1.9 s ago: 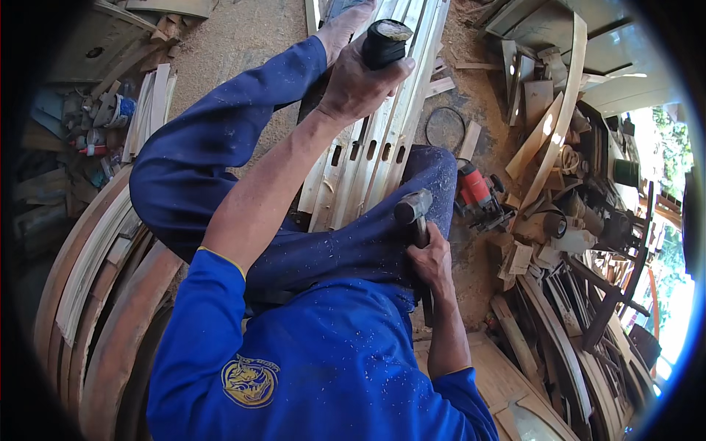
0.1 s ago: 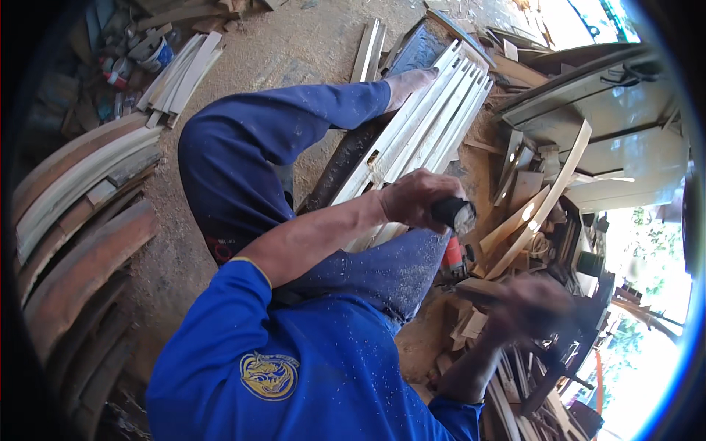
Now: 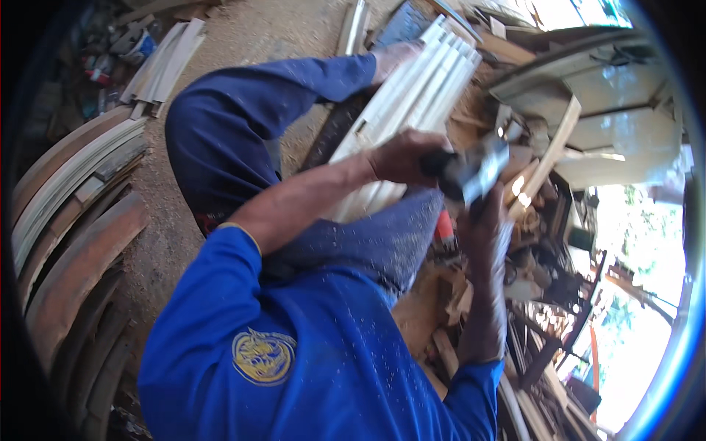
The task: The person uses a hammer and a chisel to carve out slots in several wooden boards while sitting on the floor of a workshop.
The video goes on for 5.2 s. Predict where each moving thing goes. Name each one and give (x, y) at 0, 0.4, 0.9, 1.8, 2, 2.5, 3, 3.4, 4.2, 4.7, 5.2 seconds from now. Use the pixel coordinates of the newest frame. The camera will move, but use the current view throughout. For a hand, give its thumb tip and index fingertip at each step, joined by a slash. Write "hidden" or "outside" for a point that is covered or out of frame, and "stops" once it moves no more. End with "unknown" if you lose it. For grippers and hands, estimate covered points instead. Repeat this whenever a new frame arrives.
chisel with black taped handle: (432, 164) (428, 154) (427, 131) (425, 99) (411, 87) (446, 89) (452, 96) (458, 112) (436, 159) (418, 132) (424, 100)
steel-headed hammer with wooden handle: (477, 185) (466, 167) (470, 161) (447, 235) (434, 246) (427, 243) (427, 243) (431, 241) (546, 218) (518, 201) (453, 237)
left hand: (446, 191)/(450, 160) (444, 173)/(451, 143) (427, 171)/(433, 143) (438, 104)/(429, 103) (438, 79)/(428, 79) (471, 103)/(457, 105) (471, 115)/(461, 112) (478, 133)/(475, 113) (448, 180)/(455, 155) (433, 150)/(431, 138) (454, 98)/(442, 97)
right hand: (496, 212)/(504, 201) (476, 195)/(489, 185) (480, 195)/(497, 183) (435, 244)/(441, 239) (417, 256)/(423, 254) (415, 253)/(418, 249) (414, 254)/(418, 250) (418, 250)/(425, 248) (504, 204)/(527, 201) (503, 218)/(527, 213) (442, 245)/(450, 244)

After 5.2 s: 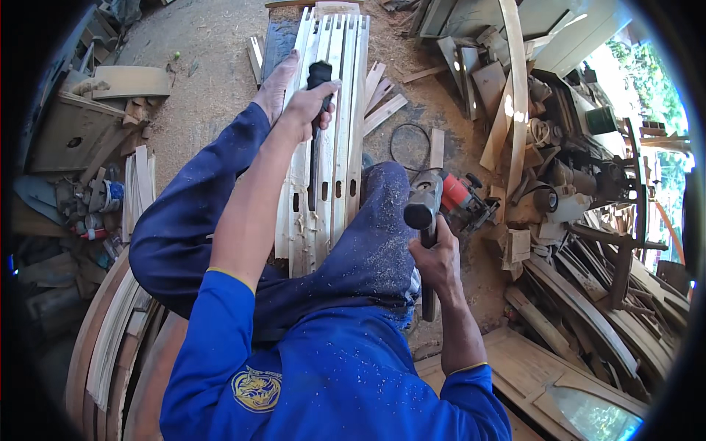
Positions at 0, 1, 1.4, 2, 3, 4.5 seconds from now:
chisel with black taped handle: (317, 110) (313, 123) (315, 121) (313, 121) (333, 159) (316, 230)
steel-headed hammer with wooden handle: (426, 224) (409, 237) (409, 237) (410, 237) (560, 196) (402, 215)
left hand: (342, 86)/(333, 94) (346, 127)/(340, 119) (346, 128)/(340, 120) (345, 127)/(338, 119) (359, 166)/(350, 145) (343, 227)/(337, 215)
right hand: (417, 239)/(427, 232) (402, 251)/(409, 247) (404, 252)/(409, 243) (403, 251)/(410, 247) (490, 198)/(500, 181) (400, 239)/(410, 223)

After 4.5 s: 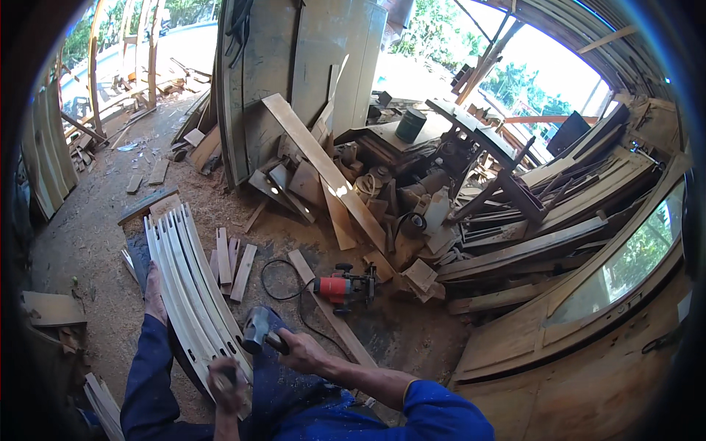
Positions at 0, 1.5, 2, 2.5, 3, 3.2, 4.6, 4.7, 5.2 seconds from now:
chisel with black taped handle: (227, 381) (193, 312) (210, 321) (208, 331) (207, 341) (216, 335) (216, 349) (218, 356) (212, 351)
steel-headed hammer with wooden handle: (272, 340) (294, 352) (290, 333) (226, 323) (204, 265) (271, 209) (234, 293) (229, 294) (227, 293)
left hand: (243, 370)/(232, 365) (212, 307)/(206, 307) (227, 320)/(217, 307) (231, 326)/(221, 315) (233, 336)/(229, 335) (234, 329)/(229, 329) (234, 343)/(224, 338) stops
right hand: (283, 355)/(282, 340) (300, 364)/(303, 355) (295, 346)/(298, 336) (252, 317)/(244, 309) (252, 300)/(247, 280) (248, 261)/(254, 233) (229, 300)/(232, 300) (225, 300)/(228, 300) (223, 303)/(226, 299)

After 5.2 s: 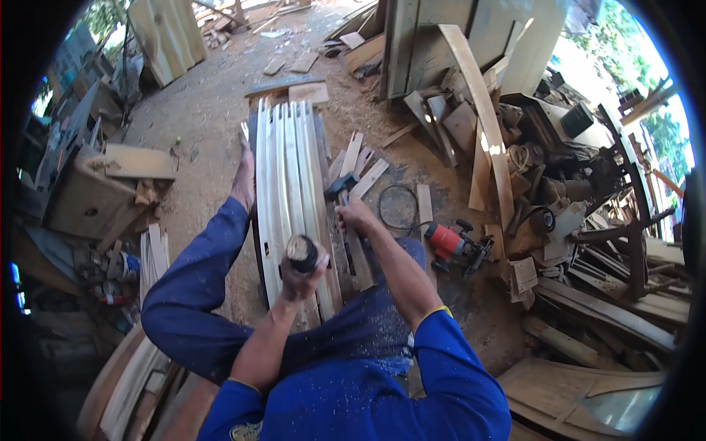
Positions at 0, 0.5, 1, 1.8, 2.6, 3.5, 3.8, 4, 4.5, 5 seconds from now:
chisel with black taped handle: (301, 258) (315, 252) (316, 254) (309, 291) (316, 271) (320, 247) (329, 335) (332, 336) (277, 236) (284, 206)
steel-headed hammer with wooden handle: (344, 201) (494, 152) (457, 193) (408, 280) (399, 316) (383, 316) (385, 314) (380, 318) (381, 314) (384, 311)
left hand: (330, 264)/(320, 249) (337, 261)/(331, 242) (339, 264)/(334, 243) (334, 290)/(325, 277) (339, 277)/(334, 265) (340, 265)/(337, 255) (342, 351)/(343, 347) (344, 350)/(347, 347) (299, 256)/(282, 212) (315, 205)/(304, 194)
right hand: (335, 209)/(340, 206) (451, 142)/(455, 106) (368, 232)/(389, 199) (399, 292)/(405, 277) (393, 327)/(400, 321) (385, 330)/(395, 318) (384, 328)/(393, 317) (382, 333)/(391, 321) (384, 328)/(392, 316) (388, 327)/(394, 315)

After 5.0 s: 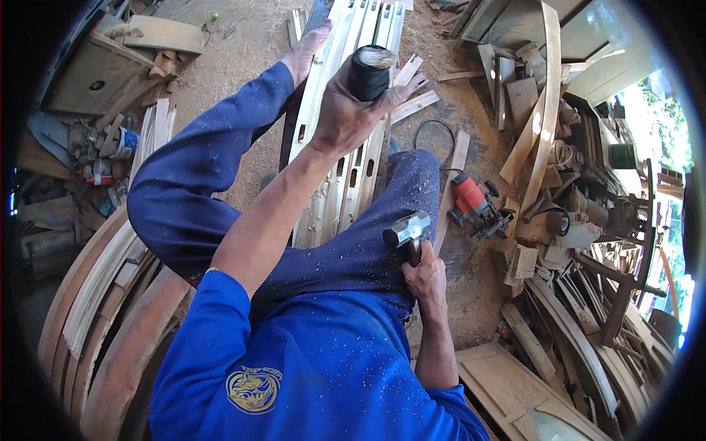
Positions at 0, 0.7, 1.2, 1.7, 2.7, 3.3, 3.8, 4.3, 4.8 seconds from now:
chisel with black taped handle: (366, 82) (366, 83) (386, 99) (429, 122) (392, 141) (373, 152) (371, 179) (367, 83) (382, 69)
steel-headed hammer with wooden handle: (411, 245) (411, 246) (411, 246) (452, 241) (655, 282) (414, 145) (518, 226) (446, 244) (432, 238)
left hand: (411, 94)/(395, 78) (400, 89)/(389, 93) (415, 112)/(407, 90) (452, 142)/(449, 117) (417, 160)/(416, 123) (400, 157)/(395, 127) (396, 185)/(390, 168) (397, 74)/(386, 79) (411, 81)/(402, 84)
right hand: (411, 263)/(421, 253) (411, 262)/(421, 252) (410, 263)/(420, 252) (439, 250)/(448, 245) (543, 208)/(568, 183) (429, 173)/(435, 150) (484, 225)/(515, 201) (429, 253)/(437, 247) (421, 250)/(427, 249)

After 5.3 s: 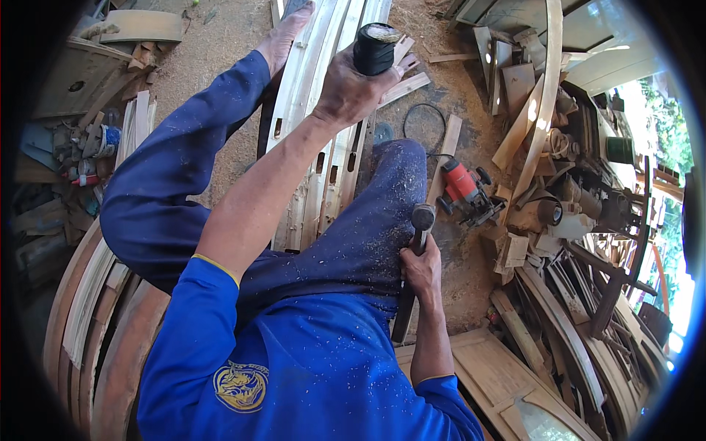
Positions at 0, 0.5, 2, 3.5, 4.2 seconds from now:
chisel with black taped handle: (372, 58) (395, 72) (394, 118) (375, 69) (368, 73)
steel-headed hammer with wooden handle: (419, 237) (417, 237) (646, 253) (413, 236) (418, 225)
left hand: (405, 72)/(396, 70) (423, 86)/(418, 74) (417, 136)/(421, 108) (394, 79)/(388, 81) (386, 53)/(380, 52)
right hand: (408, 249)/(414, 247) (407, 250)/(413, 248) (575, 184)/(586, 179) (403, 254)/(410, 242) (405, 238)/(414, 224)

